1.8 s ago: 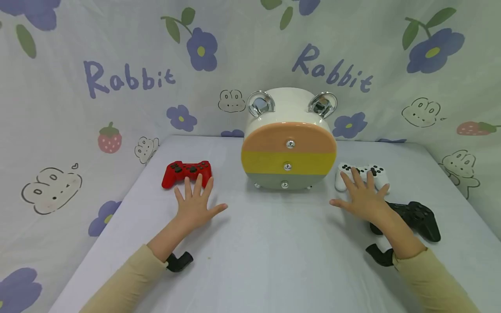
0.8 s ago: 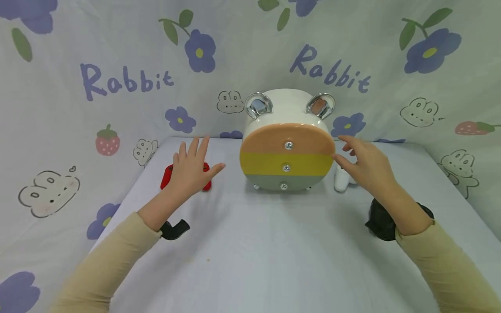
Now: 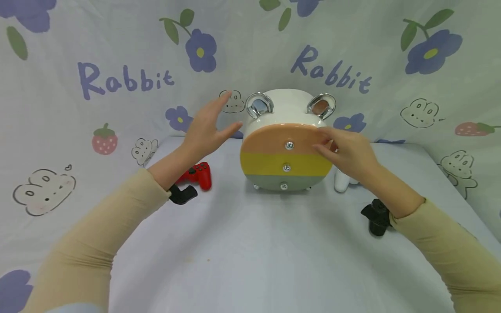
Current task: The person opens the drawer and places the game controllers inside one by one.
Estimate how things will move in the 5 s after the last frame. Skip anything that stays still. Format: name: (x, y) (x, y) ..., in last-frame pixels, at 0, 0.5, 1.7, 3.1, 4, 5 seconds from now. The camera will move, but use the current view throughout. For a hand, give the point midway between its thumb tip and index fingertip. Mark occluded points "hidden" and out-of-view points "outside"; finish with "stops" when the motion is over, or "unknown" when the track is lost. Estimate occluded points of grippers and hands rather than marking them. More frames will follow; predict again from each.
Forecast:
orange drawer with silver knob: (288, 141) (288, 141) (284, 141) (285, 144) (287, 155) (288, 168)
left hand: (228, 107) (253, 101) (263, 103) stops
right hand: (308, 140) (292, 141) (277, 146) (279, 153) (281, 167) (282, 184)

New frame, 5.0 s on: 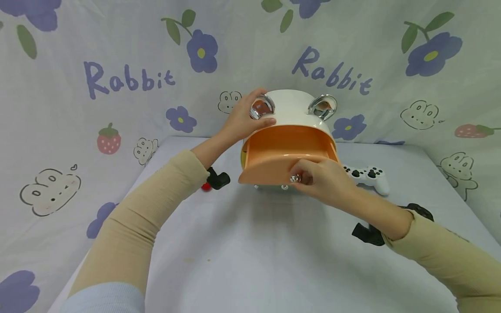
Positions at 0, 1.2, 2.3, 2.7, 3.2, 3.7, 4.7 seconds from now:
orange drawer with silver knob: (290, 168) (291, 181) (293, 192) (293, 194) (293, 195) stops
right hand: (284, 184) (286, 200) (288, 211) (287, 214) (288, 216) stops

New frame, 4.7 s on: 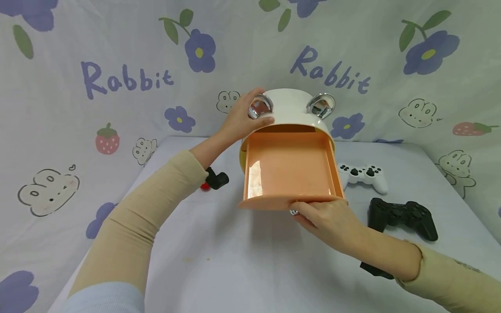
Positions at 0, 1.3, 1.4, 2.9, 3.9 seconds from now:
orange drawer with silver knob: (292, 198) (290, 186) (290, 184) stops
right hand: (284, 216) (285, 206) (284, 202) (291, 202) (397, 181)

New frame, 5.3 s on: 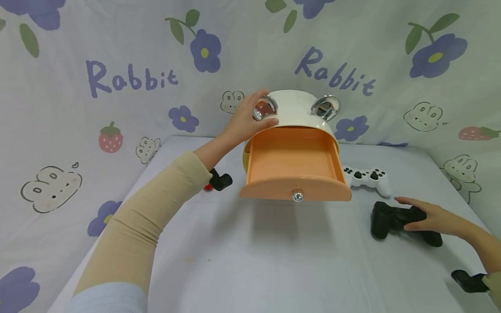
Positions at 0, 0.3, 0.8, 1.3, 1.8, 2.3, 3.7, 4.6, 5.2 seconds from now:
black game controller: (406, 218) (406, 218) (407, 219) (407, 211) (411, 186) (410, 165) (333, 144) (297, 154) (293, 156)
right hand: (393, 213) (390, 218) (389, 222) (391, 213) (394, 190) (395, 167) (317, 145) (282, 156) (277, 159)

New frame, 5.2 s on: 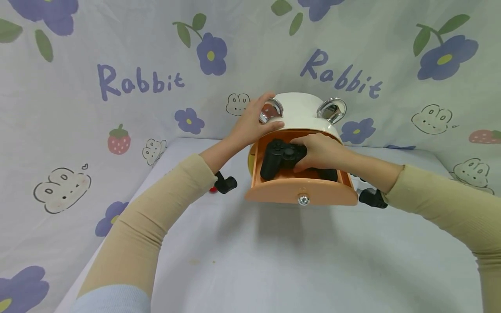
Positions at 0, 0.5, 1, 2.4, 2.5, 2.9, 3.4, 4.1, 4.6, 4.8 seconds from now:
orange drawer with silver knob: (302, 186) (302, 186) (302, 186) (302, 186) (301, 186) (301, 185) (301, 177) (299, 158) (297, 148) (297, 146)
right hand: (283, 160) (283, 156) (295, 154) (293, 213) (293, 213) (290, 205) (289, 194) (290, 171) (287, 157) (287, 154)

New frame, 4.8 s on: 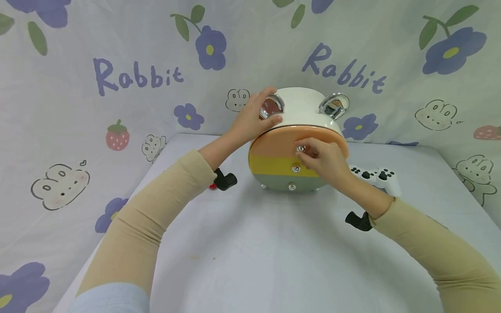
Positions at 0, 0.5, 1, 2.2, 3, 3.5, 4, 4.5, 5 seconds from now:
yellow drawer with silver knob: (294, 167) (294, 167) (294, 167) (294, 167) (294, 167) (296, 164) (297, 168) (297, 178) (298, 186)
right hand: (289, 151) (288, 149) (287, 149) (290, 150) (287, 172) (286, 172) (286, 176) (286, 189) (289, 200)

